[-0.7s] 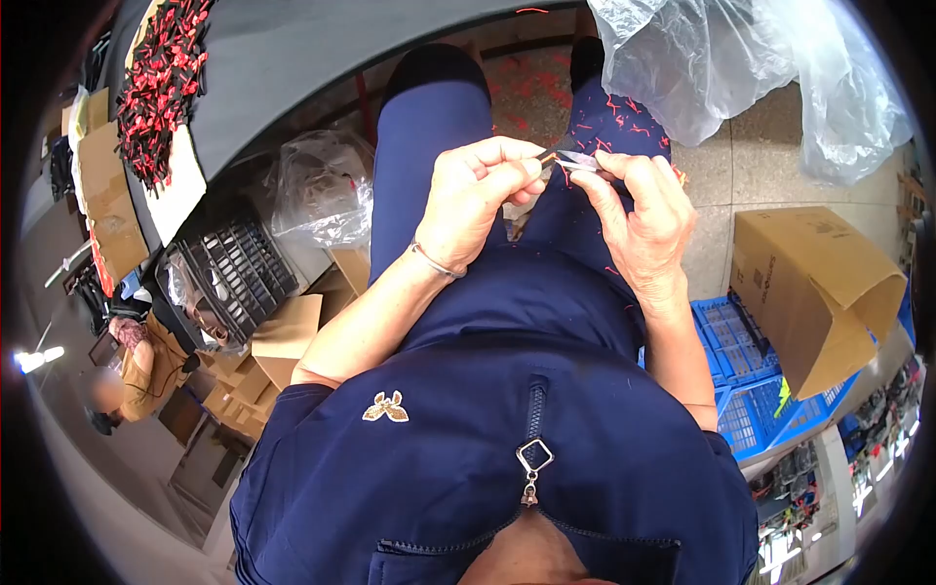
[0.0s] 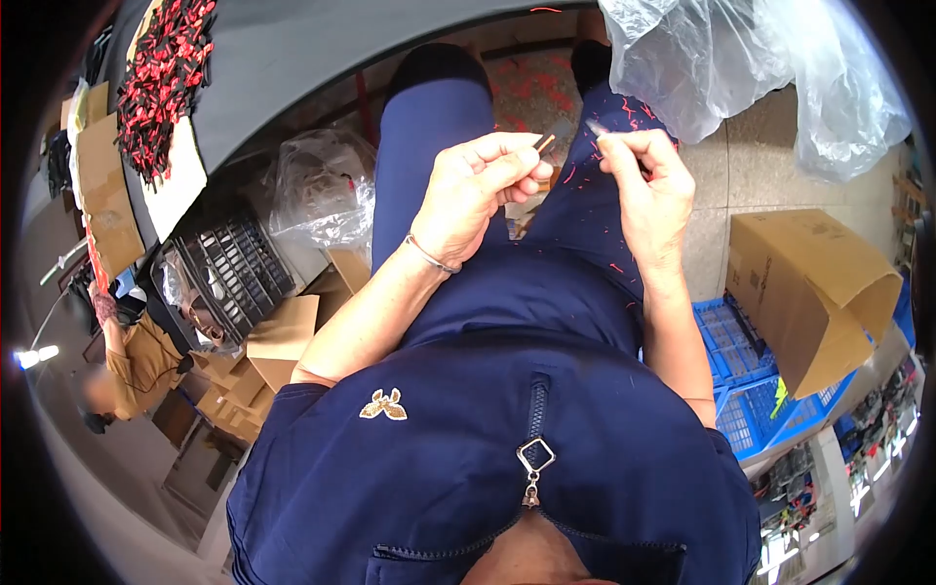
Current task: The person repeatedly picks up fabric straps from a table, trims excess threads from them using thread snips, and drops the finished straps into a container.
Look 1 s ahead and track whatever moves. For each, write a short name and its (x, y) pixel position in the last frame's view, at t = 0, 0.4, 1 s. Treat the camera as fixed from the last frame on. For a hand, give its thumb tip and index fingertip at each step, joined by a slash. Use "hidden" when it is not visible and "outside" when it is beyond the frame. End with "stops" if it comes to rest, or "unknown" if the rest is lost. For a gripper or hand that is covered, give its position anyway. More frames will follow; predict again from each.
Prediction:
metal thread snips: (601, 135) (625, 118) (608, 114)
small black and red fabric strap: (543, 143) (391, 133) hidden
left hand: (528, 156)/(542, 144) (386, 152)/(390, 134) (329, 219)/(331, 214)
right hand: (601, 144)/(608, 145) (614, 120)/(627, 115) (597, 115)/(612, 108)

